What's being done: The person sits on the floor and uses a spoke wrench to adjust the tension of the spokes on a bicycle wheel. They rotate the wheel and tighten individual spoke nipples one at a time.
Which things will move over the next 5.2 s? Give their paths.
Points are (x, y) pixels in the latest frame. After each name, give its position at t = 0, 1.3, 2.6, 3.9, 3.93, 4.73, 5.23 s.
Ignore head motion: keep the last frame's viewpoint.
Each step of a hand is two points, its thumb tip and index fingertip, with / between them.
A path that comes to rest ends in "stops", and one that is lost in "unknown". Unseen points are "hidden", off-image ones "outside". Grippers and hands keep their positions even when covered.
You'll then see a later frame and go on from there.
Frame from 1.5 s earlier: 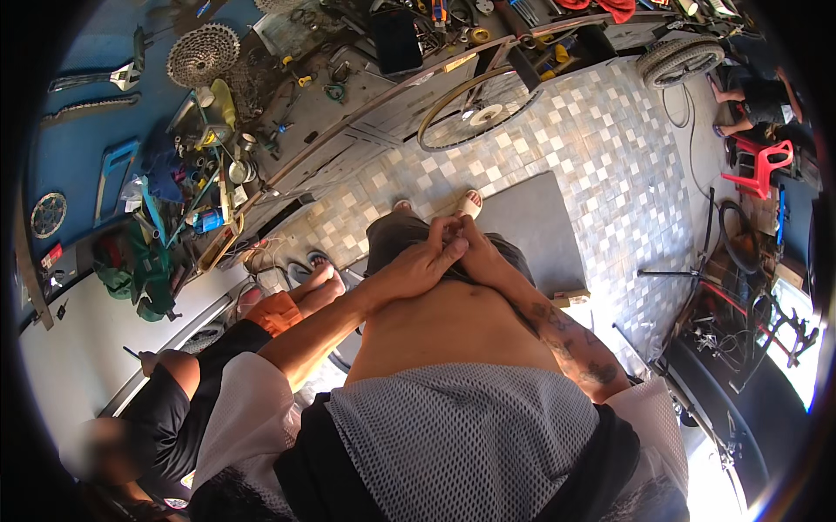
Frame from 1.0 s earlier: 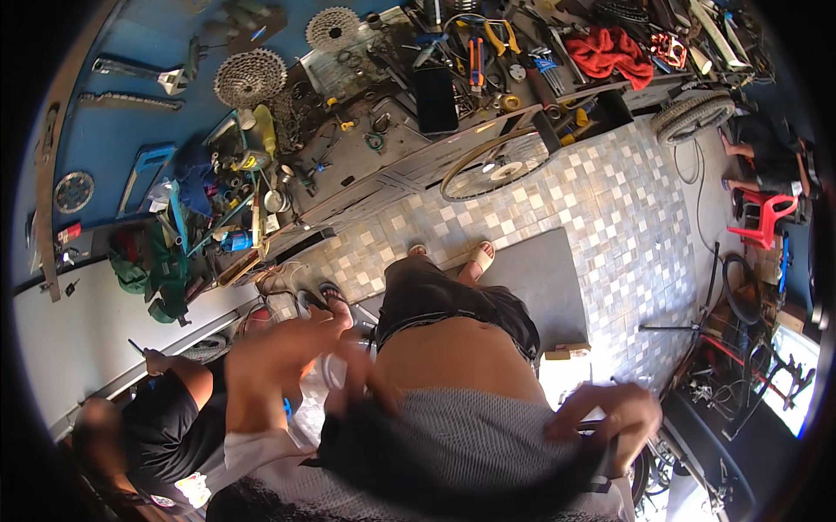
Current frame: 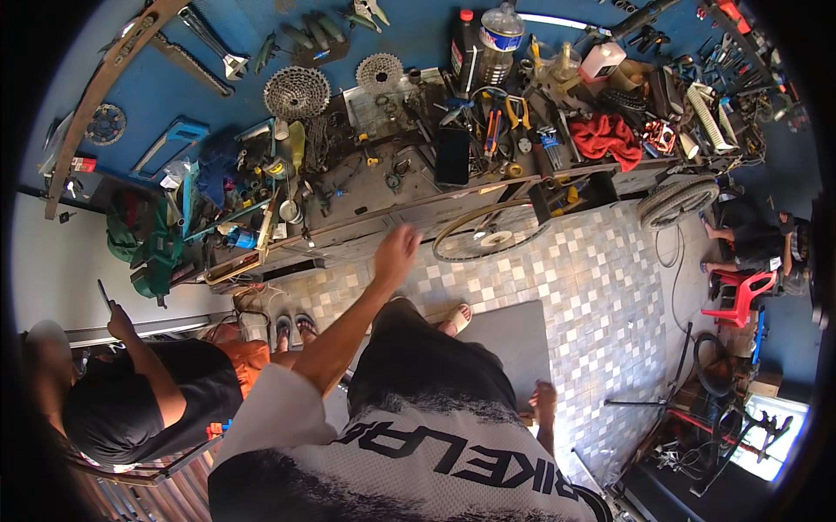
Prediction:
black smartphone: (452, 155) (355, 248) hidden hidden hidden hidden hidden
wide gray plastic drawer: (370, 230) (370, 230) (359, 258) (367, 247) (370, 249) (352, 229) (341, 216)
left hand: (418, 240)/(410, 234) (333, 244)/(344, 240) (360, 255)/(355, 237) (353, 244)/(358, 239) (359, 245)/(365, 241) (387, 320)/(386, 318) (387, 309)/(382, 298)
right hand: (539, 381)/(536, 383) (482, 514)/(538, 498) (489, 370)/(501, 363) (324, 377)/(308, 344) (328, 384)/(311, 351) (425, 294)/(420, 286) (413, 287)/(407, 271)

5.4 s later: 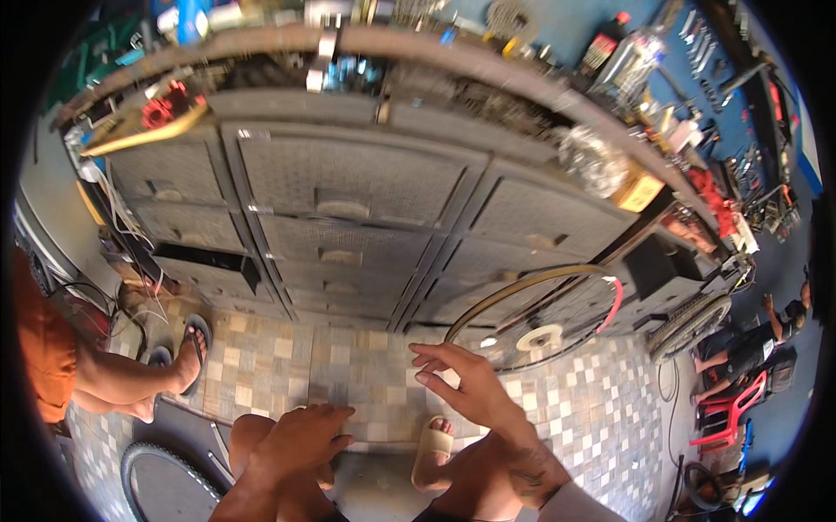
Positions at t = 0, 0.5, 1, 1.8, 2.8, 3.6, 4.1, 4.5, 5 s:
bicycle wheel with yellow rim tape: (536, 321) (536, 321) (536, 321) (527, 338) (395, 445) (401, 438) (396, 450) (410, 418) (393, 472)
small green spoke wrench: (549, 84) (549, 84) (612, 166) (671, 296) (401, 345) (402, 344) (500, 370) (474, 396) (433, 434)
left hand: (350, 441)/(344, 413) (337, 434)/(328, 412) (352, 414)/(347, 392) (520, 323)/(511, 302) (396, 461)/(378, 439) (407, 426)/(393, 406) (407, 434)/(399, 400) (361, 374)/(363, 355) (373, 347)/(364, 316)
right hand: (419, 381)/(414, 347) (548, 74)/(558, 72) (514, 59)/(530, 46) (666, 303)/(656, 296) (402, 354)/(396, 335) (406, 354)/(399, 338) (513, 367)/(497, 347) (488, 391)/(472, 380) (448, 438)/(412, 424)

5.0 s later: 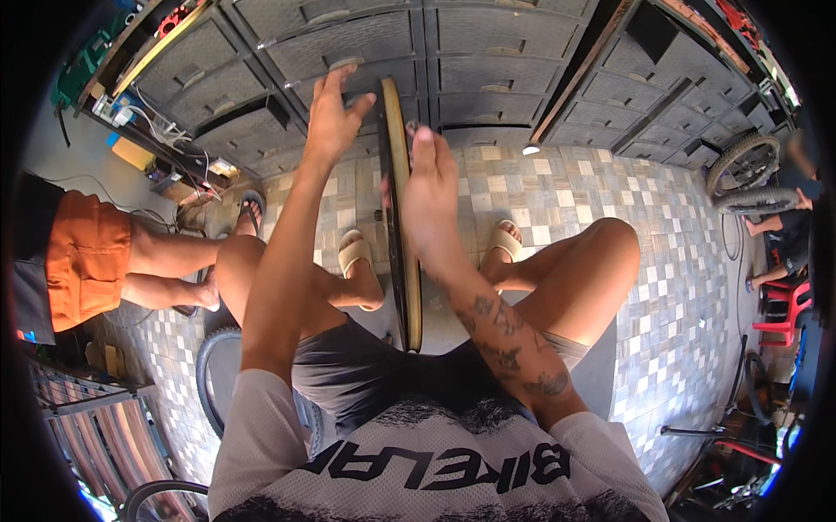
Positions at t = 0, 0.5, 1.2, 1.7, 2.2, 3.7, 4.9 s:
bicycle wheel with yellow rim tape: (401, 215) (377, 200) (398, 158) (394, 166) (400, 163) (387, 168) (387, 167)
small green spoke wrench: (413, 129) (417, 79) (415, 117) (375, 110) (378, 114) stops
left hand: (368, 97)/(356, 74) (368, 161)/(366, 147) (381, 104)/(379, 102) (355, 111)/(363, 106) (366, 109)/(373, 98) (367, 115)/(374, 105) (358, 119)/(363, 110)
right hand: (428, 130)/(401, 138) (414, 74)/(411, 84) (409, 114)/(415, 112) (379, 121)/(377, 109) (377, 122)/(378, 110) (377, 140)/(383, 130) (383, 121)/(377, 117)

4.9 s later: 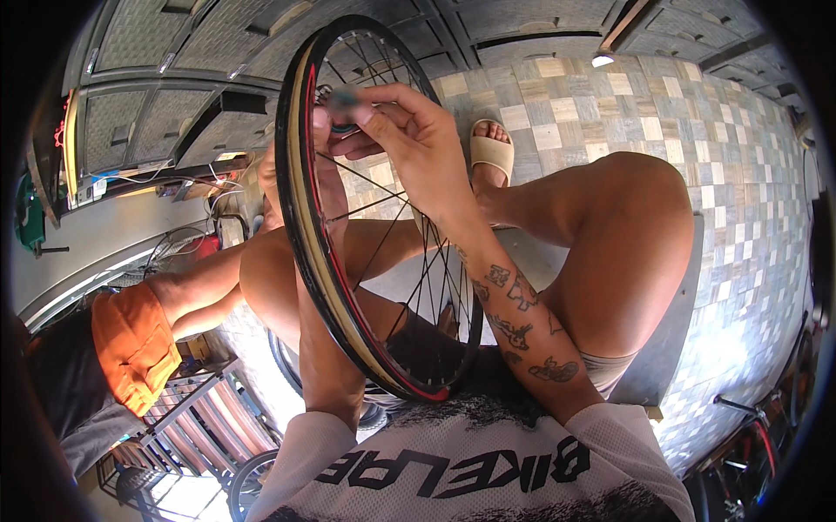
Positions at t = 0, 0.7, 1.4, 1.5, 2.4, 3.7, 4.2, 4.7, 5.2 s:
bicycle wheel with yellow rim tape: (381, 211) (390, 220) (391, 218) (391, 219) (392, 215) (392, 223) (399, 218) (410, 202) (390, 187)
small green spoke wrench: (342, 110) (357, 110) (366, 128) (363, 121) (347, 131) (353, 133) (344, 109) (363, 40) (354, 49)
left hand: (316, 123)/(319, 106) (320, 137)/(324, 110) (364, 105)/(344, 117) (362, 104)/(339, 114) (321, 143)/(322, 106) (356, 113)/(335, 125) (373, 96)/(374, 88) (347, 50)/(386, 32) (358, 43)/(356, 42)
right hand: (358, 111)/(350, 101) (373, 115)/(358, 120) (370, 116)/(357, 150) (369, 120)/(356, 152) (360, 138)/(356, 127) (366, 123)/(356, 153) (398, 355)/(417, 318) (316, 160)/(351, 170) (296, 176)/(330, 178)

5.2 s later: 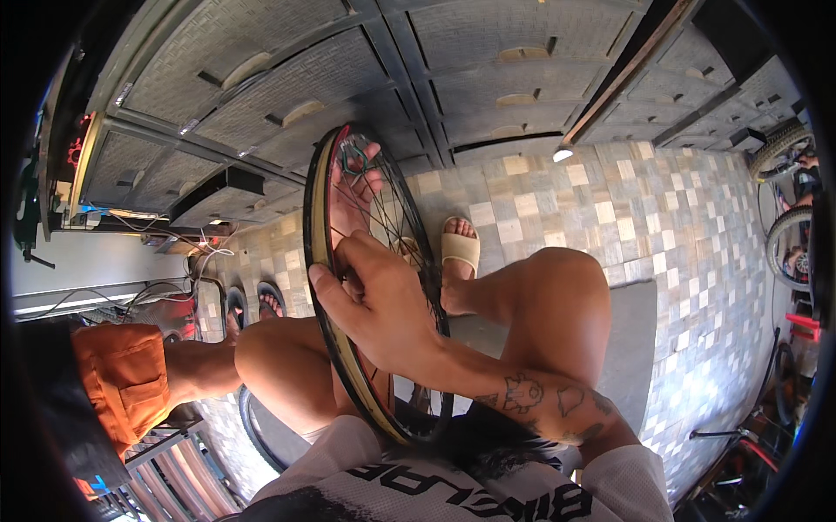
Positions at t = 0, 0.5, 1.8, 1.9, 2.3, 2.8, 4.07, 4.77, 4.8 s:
small green spoke wrench: (353, 154) (350, 146) (352, 150) (355, 153) (355, 152) (355, 151) (345, 185) stops
left hand: (357, 150)/(354, 146) (360, 144)/(374, 144) (357, 145)/(366, 146) (352, 144)/(360, 144) (354, 145)/(363, 143) (357, 147)/(355, 141) (331, 187)/(323, 167) (330, 182)/(336, 159) (328, 182)/(337, 159)
right hand: (317, 275)/(340, 277) (315, 227)/(336, 244) (316, 234)/(342, 254) (316, 233)/(342, 252) (316, 233)/(341, 250) (317, 227)/(339, 247) (312, 235)/(331, 242) (313, 242)/(340, 255) (313, 240)/(341, 255)

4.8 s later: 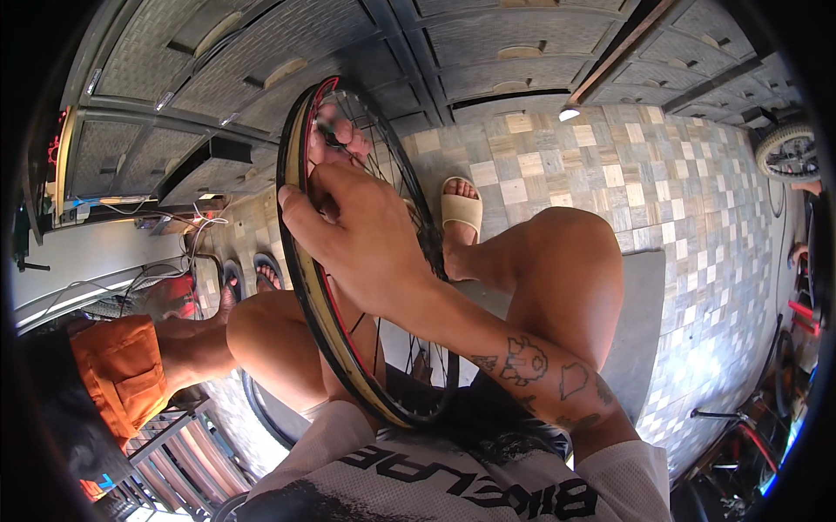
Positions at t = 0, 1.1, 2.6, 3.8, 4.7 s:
bicycle wheel with yellow rim tape: (370, 254) (379, 250) (393, 241) (374, 240) (373, 241)
small green spoke wrench: (329, 134) (336, 125) (351, 100) (352, 109) (347, 116)
left hand: (312, 136)/(321, 111) (328, 131)/(348, 117) (326, 107)/(336, 117) (347, 101)/(344, 102) (347, 98)/(340, 104)
right hand: (290, 198)/(324, 213) (298, 172)/(321, 199) (365, 88)/(373, 97) (362, 102)/(354, 133) (356, 106)/(361, 132)

